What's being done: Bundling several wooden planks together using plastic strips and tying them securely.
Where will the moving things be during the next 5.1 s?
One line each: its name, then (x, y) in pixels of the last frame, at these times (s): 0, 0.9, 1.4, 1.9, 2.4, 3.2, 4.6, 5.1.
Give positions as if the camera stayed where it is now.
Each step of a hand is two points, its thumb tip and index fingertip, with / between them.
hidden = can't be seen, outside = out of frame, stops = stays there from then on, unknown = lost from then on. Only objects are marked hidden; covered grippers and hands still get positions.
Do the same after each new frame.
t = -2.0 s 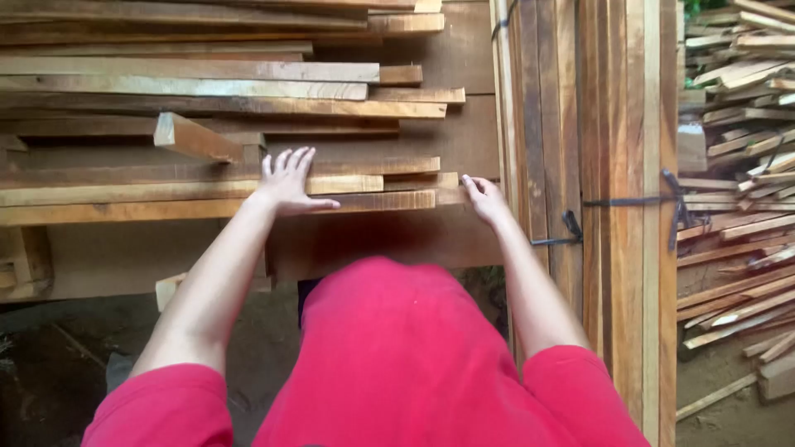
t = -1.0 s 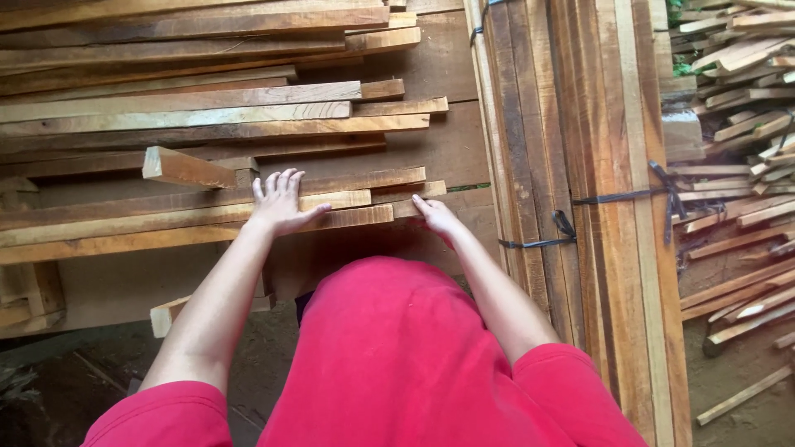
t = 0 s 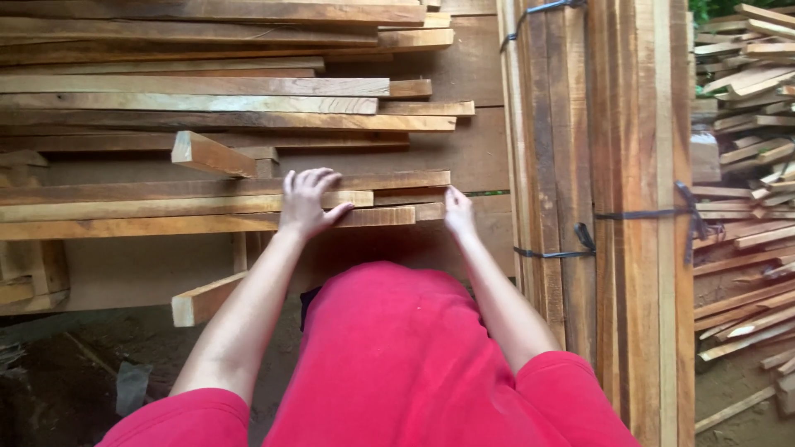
left hand: (350, 207)/(341, 177) (345, 209)/(347, 193) (349, 206)/(349, 190) (349, 208)/(347, 191) (360, 208)/(358, 192) (416, 208)/(415, 189) (359, 236)/(360, 174) (362, 235)/(361, 174)
right hand: (449, 190)/(448, 185) (444, 174)/(440, 172) (434, 174)/(433, 173) (406, 226)/(403, 203) (448, 191)/(446, 180) (442, 187)/(432, 190) (446, 170)/(429, 174) (442, 160)/(420, 179)

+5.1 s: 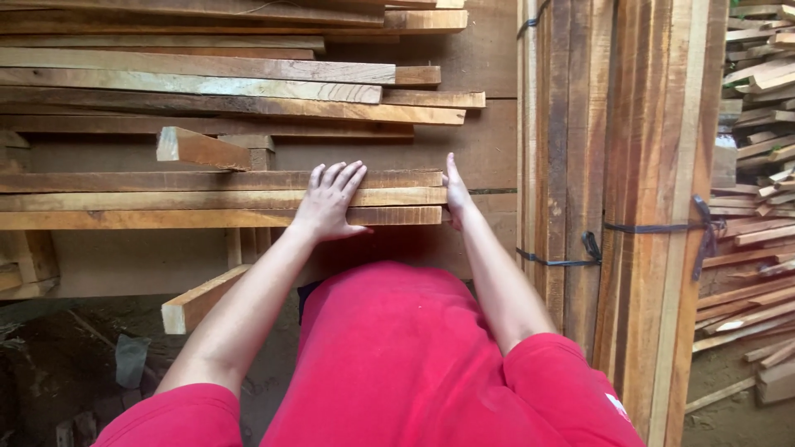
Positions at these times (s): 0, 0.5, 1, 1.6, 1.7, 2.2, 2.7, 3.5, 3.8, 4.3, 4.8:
stack of wooden planks: (221, 200) (216, 197) (211, 201) (217, 197) (217, 198) (217, 197) (220, 198) (201, 196) (115, 201) (68, 196) (59, 198)
left hand: (363, 232)/(365, 168) (370, 229)/(372, 203) (383, 226)/(385, 206) (349, 229)/(345, 164) (350, 228)/(347, 163) (352, 226)/(348, 165) (355, 226)/(349, 166) (363, 228)/(351, 161) (315, 207)/(319, 180) (111, 236)/(81, 164) (105, 230)/(93, 176)
right hand: (451, 156)/(426, 173) (455, 157)/(425, 168) (450, 161)/(429, 168) (441, 151)/(420, 165) (424, 154)/(416, 164) (421, 158)/(422, 168) (431, 155)/(419, 166) (432, 156)/(432, 159) (302, 167)/(300, 162) (90, 230)/(84, 158) (127, 235)/(104, 168)

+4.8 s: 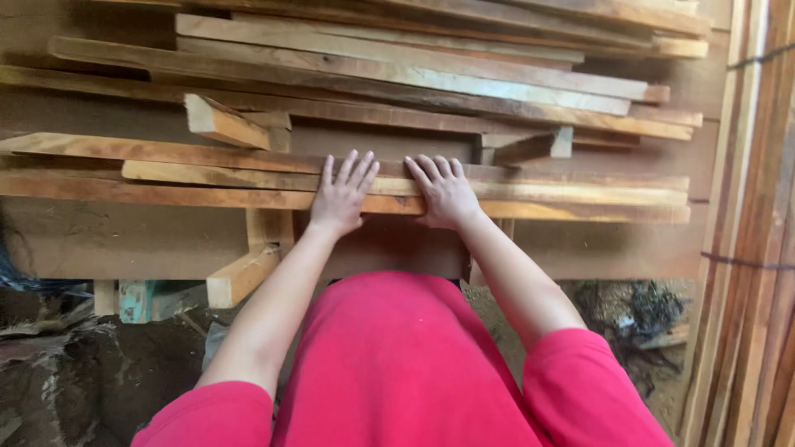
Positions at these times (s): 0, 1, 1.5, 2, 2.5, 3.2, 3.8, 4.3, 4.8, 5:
stack of wooden planks: (354, 186) (348, 198) (364, 195) (363, 186) (364, 189) (356, 192) (361, 205) (349, 204) (353, 188) (354, 190)
left hand: (355, 219)/(375, 166) (339, 185)/(348, 187) (364, 180)/(364, 192) (367, 227)/(362, 162) (352, 220)/(368, 162) (385, 221)/(386, 227) (375, 181)/(377, 195) (356, 181)/(359, 198) (366, 220)/(375, 157) (360, 215)/(374, 161)
right hand: (417, 225)/(410, 159) (372, 180)/(387, 173) (387, 181)/(399, 164) (411, 228)/(410, 155) (419, 221)/(415, 159) (397, 183)/(413, 166) (378, 181)/(390, 178) (366, 185)/(376, 164) (402, 223)/(411, 155) (406, 225)/(407, 158)

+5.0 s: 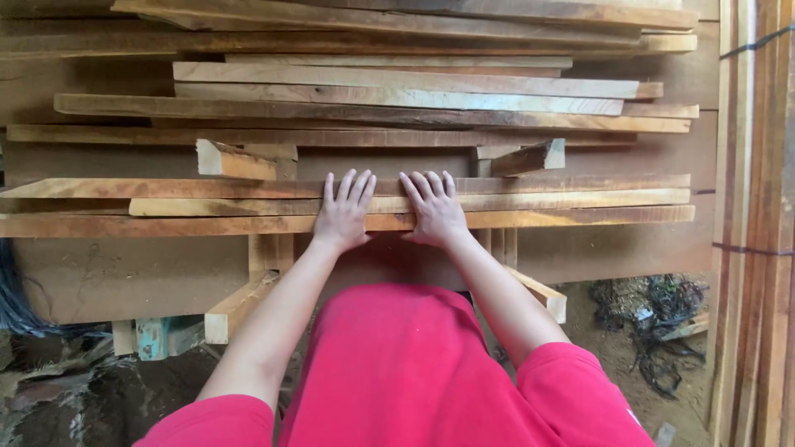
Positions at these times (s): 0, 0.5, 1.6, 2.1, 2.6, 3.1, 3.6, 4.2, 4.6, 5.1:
stack of wooden planks: (354, 206) (348, 199) (333, 146) stops
left hand: (362, 232)/(372, 178) (363, 235)/(370, 176) (270, 224)/(265, 196) (46, 305)/(42, 280) outside outside outside outside (9, 298)/outside (2, 289)/outside
right hand: (407, 239)/(404, 174) (402, 240)/(400, 174) (258, 239)/(251, 228) (48, 314)/(32, 294) outside outside outside outside outside (46, 179)/(53, 184)

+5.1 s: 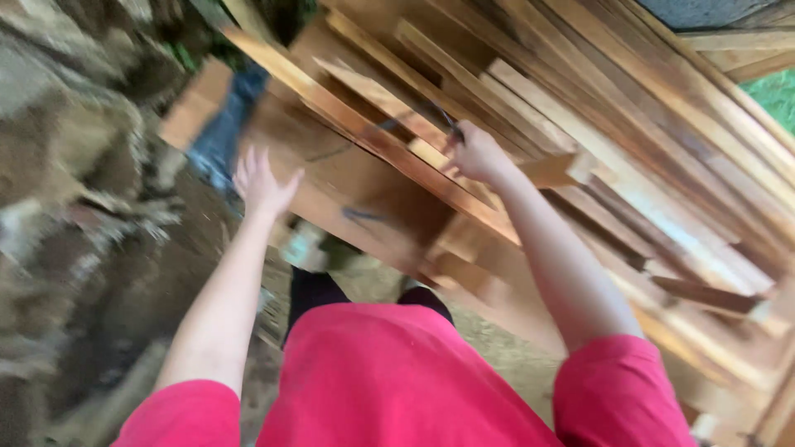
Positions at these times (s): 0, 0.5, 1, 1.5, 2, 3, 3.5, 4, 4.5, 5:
black plastic strip: (404, 118) (472, 170) (491, 161) (456, 108) (441, 146) (394, 189) (413, 200) (480, 180) (474, 200) (473, 191)
left hand: (305, 174)/(266, 146) (472, 192)/(471, 156) (492, 159)/(497, 158) (432, 149)/(425, 146) (410, 185)/(415, 190) (407, 191)/(427, 188) (419, 206)/(413, 213) (481, 178)/(469, 191) (477, 175)/(471, 196) (466, 166)/(461, 195)
right hand: (460, 141)/(449, 143) (501, 204)/(491, 202) (498, 183)/(497, 167) (515, 118)/(504, 114) (462, 144)/(463, 143) (467, 165)/(466, 172) (477, 156)/(476, 162) (488, 183)/(484, 167) (491, 174)/(485, 167) (497, 166)/(489, 163)

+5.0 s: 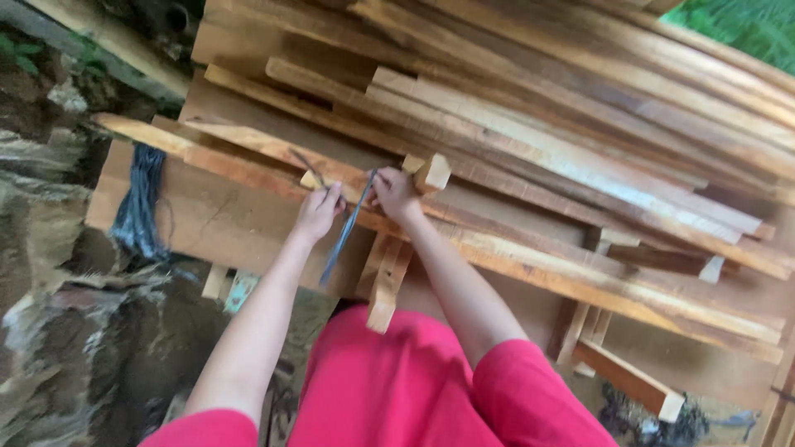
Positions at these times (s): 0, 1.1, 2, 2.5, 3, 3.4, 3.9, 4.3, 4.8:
black plastic strip: (359, 205) (375, 145) (372, 140) (363, 162) (358, 188) (355, 192) (360, 170) stops
left hand: (342, 184)/(348, 212) (343, 182)/(351, 205) (356, 173)/(349, 200) (366, 175)/(352, 187) (373, 147)/(362, 163) (373, 140)/(365, 137) (362, 155)/(362, 159) (363, 167)/(360, 167) (361, 163)/(358, 164)
right hand: (376, 175)/(371, 173) (377, 172)/(371, 178) (369, 155)/(364, 174) (372, 157)/(366, 151) (361, 167)/(357, 165) (366, 163)/(363, 178) (364, 157)/(364, 167) (362, 169)/(362, 156) (366, 176)/(364, 166)

